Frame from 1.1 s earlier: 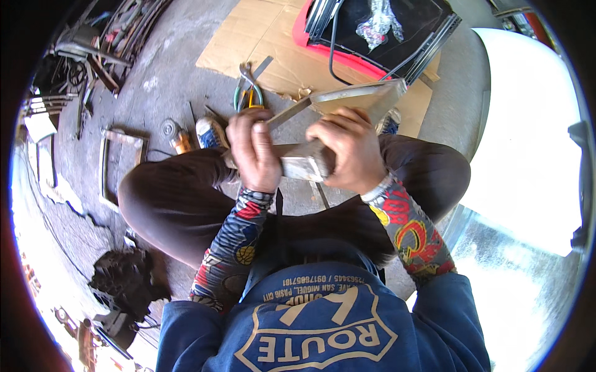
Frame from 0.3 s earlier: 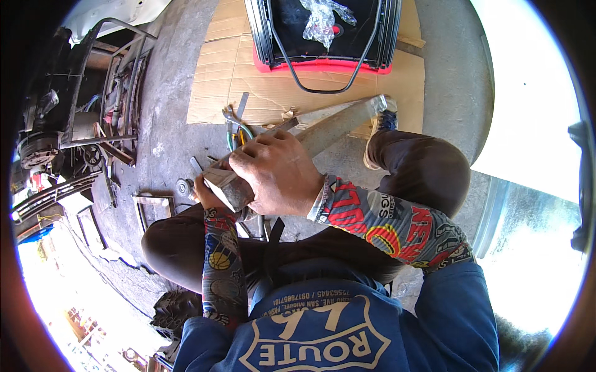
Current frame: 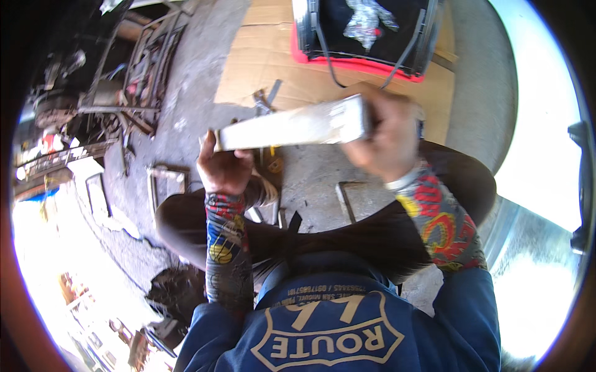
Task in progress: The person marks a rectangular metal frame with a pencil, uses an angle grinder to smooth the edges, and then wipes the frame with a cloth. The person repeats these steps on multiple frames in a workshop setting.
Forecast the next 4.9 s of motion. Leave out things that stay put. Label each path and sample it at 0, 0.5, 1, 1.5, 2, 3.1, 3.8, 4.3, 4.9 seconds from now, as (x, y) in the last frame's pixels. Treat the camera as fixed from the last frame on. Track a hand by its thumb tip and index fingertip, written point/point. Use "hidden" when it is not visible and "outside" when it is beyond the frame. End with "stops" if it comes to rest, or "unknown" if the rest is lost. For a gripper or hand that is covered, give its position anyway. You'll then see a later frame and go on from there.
rusty rectangular metal frame: (293, 126) (286, 121) (280, 120) (269, 123) (267, 8) (281, 112) (304, 108) (285, 107) (295, 111)
left hand: (207, 133)/(230, 122) (265, 96)/(258, 82) (353, 145)/(341, 124) (258, 180)/(246, 176) (190, 86)/(200, 87) (150, 93)/(160, 66) (148, 94)/(162, 65) (143, 99)/(157, 67) (143, 88)/(156, 60)
right hand: (336, 133)/(344, 106) (399, 146)/(407, 114) (344, 152)/(346, 127) (321, 145)/(326, 131) (513, 139)/(496, 100) (453, 74)/(463, 49) (434, 94)/(484, 56) (432, 96)/(498, 69) (435, 103)/(465, 68)

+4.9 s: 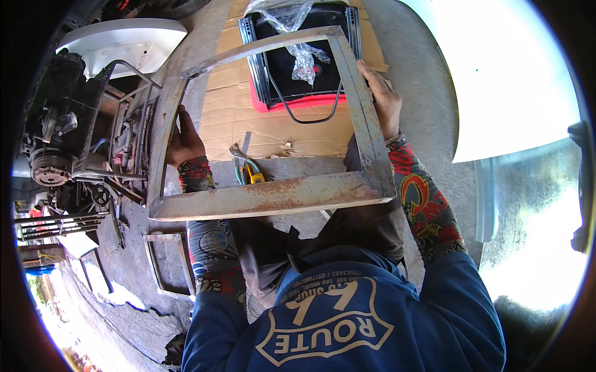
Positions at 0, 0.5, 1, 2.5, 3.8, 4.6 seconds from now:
rusty rectangular metal frame: (270, 126) (263, 128) (244, 118) (257, 135) (255, 136) (261, 137)
left hand: (153, 131)/(159, 112) (170, 122)/(172, 106) (156, 129)/(159, 111) (160, 127)/(167, 109) (162, 122)/(168, 106) (164, 123)/(171, 106)
right hand: (354, 90)/(360, 60) (380, 83)/(383, 57) (373, 69)/(380, 47) (376, 75)/(377, 57) (374, 71)/(386, 51) (380, 73)/(393, 50)

